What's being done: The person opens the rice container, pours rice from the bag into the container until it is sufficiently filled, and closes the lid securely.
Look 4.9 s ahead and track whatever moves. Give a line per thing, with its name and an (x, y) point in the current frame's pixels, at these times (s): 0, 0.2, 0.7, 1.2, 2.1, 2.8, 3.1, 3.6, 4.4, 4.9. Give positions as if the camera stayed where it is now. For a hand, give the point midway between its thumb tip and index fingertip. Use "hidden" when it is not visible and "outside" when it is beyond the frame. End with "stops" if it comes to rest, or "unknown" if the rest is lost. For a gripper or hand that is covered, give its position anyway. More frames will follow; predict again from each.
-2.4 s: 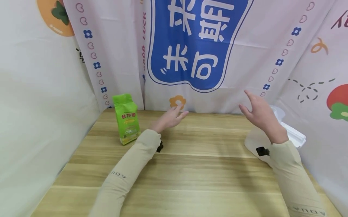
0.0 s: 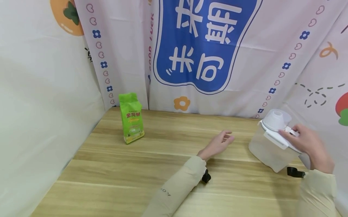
translucent rice container with white lid: (275, 143) (275, 143) (272, 142) (265, 138) (248, 135) (232, 133) (224, 133) (212, 136) (200, 140) (198, 140)
left hand: (228, 134) (232, 135) (238, 134) (240, 128) (228, 127) (213, 127) (206, 128) (194, 132) (181, 136) (179, 137)
right hand: (279, 134) (281, 134) (280, 130) (276, 126) (258, 123) (240, 122) (233, 122) (217, 125) (201, 127) (198, 127)

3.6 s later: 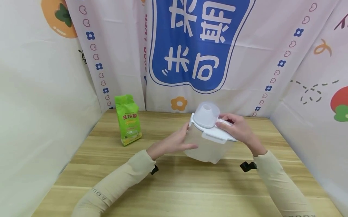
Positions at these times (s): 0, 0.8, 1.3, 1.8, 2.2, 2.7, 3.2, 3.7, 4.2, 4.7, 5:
translucent rice container with white lid: (208, 136) (197, 140) stops
left hand: (190, 132) (179, 136) (176, 137) (174, 134) (175, 130) (175, 126) (176, 121) (178, 113) (181, 112) (184, 116) (183, 118)
right hand: (214, 124) (198, 127) (194, 127) (197, 126) (201, 128) (203, 134) (207, 138) (204, 146) (204, 146) (203, 144) (205, 143)

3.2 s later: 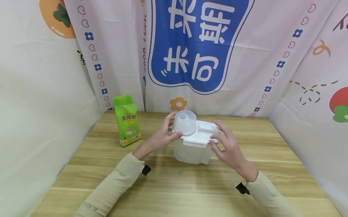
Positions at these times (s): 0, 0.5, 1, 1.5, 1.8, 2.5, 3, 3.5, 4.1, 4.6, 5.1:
left hand: (175, 122) (177, 113) (180, 113) (183, 117) stops
right hand: (206, 139) (203, 147) (203, 147) (203, 145) (204, 144) (206, 141) stops

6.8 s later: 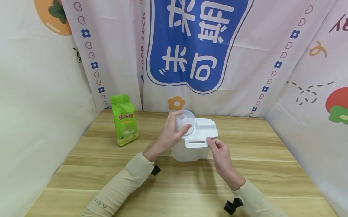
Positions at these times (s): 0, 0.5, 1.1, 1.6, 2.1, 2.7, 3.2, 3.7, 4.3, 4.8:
translucent rice container with white lid: (192, 139) (192, 138) (191, 138) (190, 138) (190, 137) (188, 137) (186, 134) stops
left hand: (182, 119) (181, 118) (180, 117) (178, 117) (178, 115) (175, 112) (173, 109) (171, 107) (172, 110) (172, 112)
right hand: (204, 143) (209, 142) (214, 125) (208, 123) (208, 127) (205, 132) (203, 136) stops

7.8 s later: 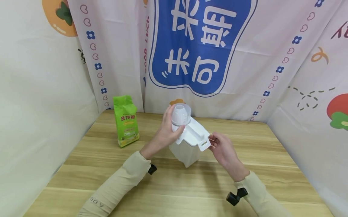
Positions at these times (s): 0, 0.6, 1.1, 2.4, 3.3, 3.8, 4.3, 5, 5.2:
left hand: (175, 116) (183, 125) (190, 135) (198, 141) (190, 142) (184, 141) (180, 136) (177, 134) (177, 135)
right hand: (207, 134) (205, 126) (196, 123) (192, 122) (201, 126) (202, 131) (202, 134) (199, 133) (198, 133)

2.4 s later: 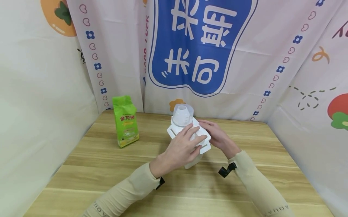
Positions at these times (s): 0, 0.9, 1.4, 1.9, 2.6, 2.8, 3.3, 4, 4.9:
left hand: (198, 141) (190, 143) (184, 142) (180, 137) (177, 135) stops
right hand: (192, 122) (201, 127) (202, 131) stops

